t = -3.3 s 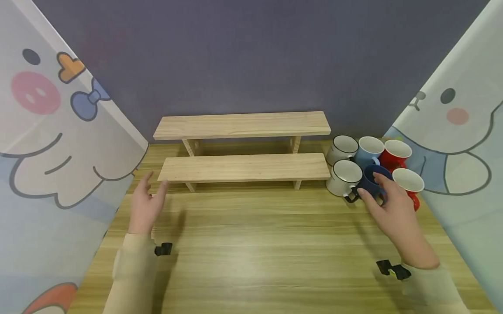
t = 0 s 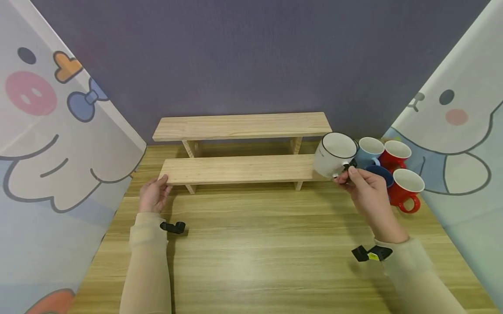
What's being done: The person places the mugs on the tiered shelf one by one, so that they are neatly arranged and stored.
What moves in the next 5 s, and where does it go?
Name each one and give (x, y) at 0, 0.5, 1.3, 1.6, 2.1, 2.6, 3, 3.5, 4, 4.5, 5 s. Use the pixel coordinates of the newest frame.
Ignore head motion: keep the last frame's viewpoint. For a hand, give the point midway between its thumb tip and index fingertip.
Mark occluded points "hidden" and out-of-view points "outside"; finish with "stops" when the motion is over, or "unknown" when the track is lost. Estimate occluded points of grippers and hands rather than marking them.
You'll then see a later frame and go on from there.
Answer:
white mug with black rim and handle: (335, 155) (313, 123) (297, 108) stops
right hand: (349, 174) (323, 135) (301, 111) (296, 115) (296, 115) (308, 113) (328, 117) (361, 132) (389, 155) (404, 175) (403, 193)

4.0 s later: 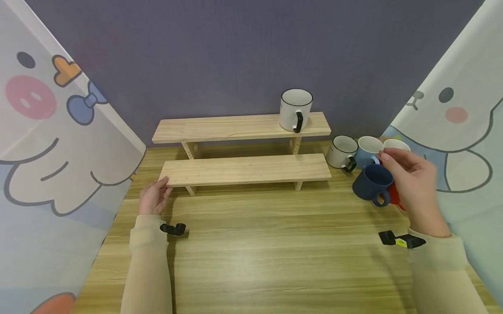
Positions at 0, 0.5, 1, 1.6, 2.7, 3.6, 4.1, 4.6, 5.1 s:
dark blue mug: (373, 182) (373, 182) (373, 182) (373, 182) (375, 184) (371, 184) (367, 176) (348, 172) (316, 169)
right hand: (389, 154) (404, 174) (404, 192) (393, 200) (388, 196) (384, 196) (381, 191) (364, 188) (332, 183)

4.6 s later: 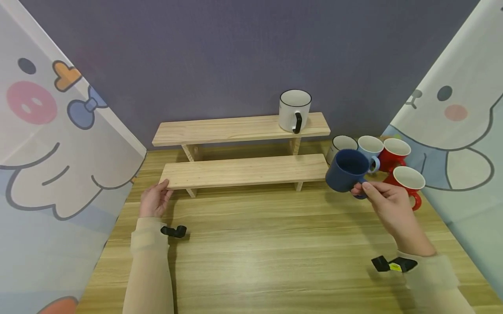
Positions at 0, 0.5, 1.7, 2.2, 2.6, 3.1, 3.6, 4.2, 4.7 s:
dark blue mug: (347, 170) (315, 168) (250, 132) (244, 113) stops
right hand: (364, 187) (332, 183) (253, 140) (241, 120) (236, 114) (236, 116) (237, 117) (248, 123) (276, 132)

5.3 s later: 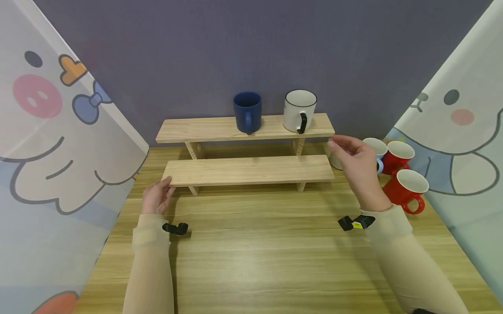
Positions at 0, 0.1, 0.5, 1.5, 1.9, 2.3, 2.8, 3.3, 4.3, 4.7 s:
red mug with white inside: (406, 188) (406, 188) (406, 188) (406, 188) (406, 188) (406, 188) (406, 188) (405, 189) (391, 177) (382, 170)
right hand: (334, 139) (345, 140) (375, 146) (435, 184) (438, 198) (427, 204) (415, 205) (416, 204) unknown

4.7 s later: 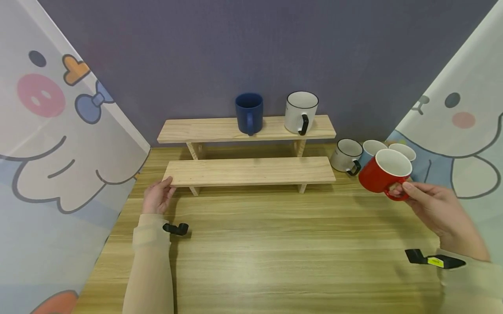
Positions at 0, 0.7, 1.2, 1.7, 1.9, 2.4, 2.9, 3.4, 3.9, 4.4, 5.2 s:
red mug with white inside: (385, 171) (339, 170) (297, 172) (262, 163) (249, 161) (224, 143) (206, 121) (201, 111) (201, 114) stops
right hand: (404, 189) (358, 186) (315, 186) (275, 177) (260, 173) (228, 155) (200, 131) (189, 120) (187, 120) (189, 122) (209, 126)

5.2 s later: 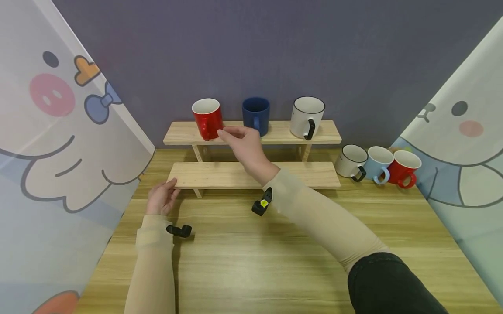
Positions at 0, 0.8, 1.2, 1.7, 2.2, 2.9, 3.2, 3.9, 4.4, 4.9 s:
right hand: (217, 129) (271, 142) (305, 147) (341, 151) (365, 154) (373, 165) (370, 168) (361, 169) (361, 169) (366, 166)

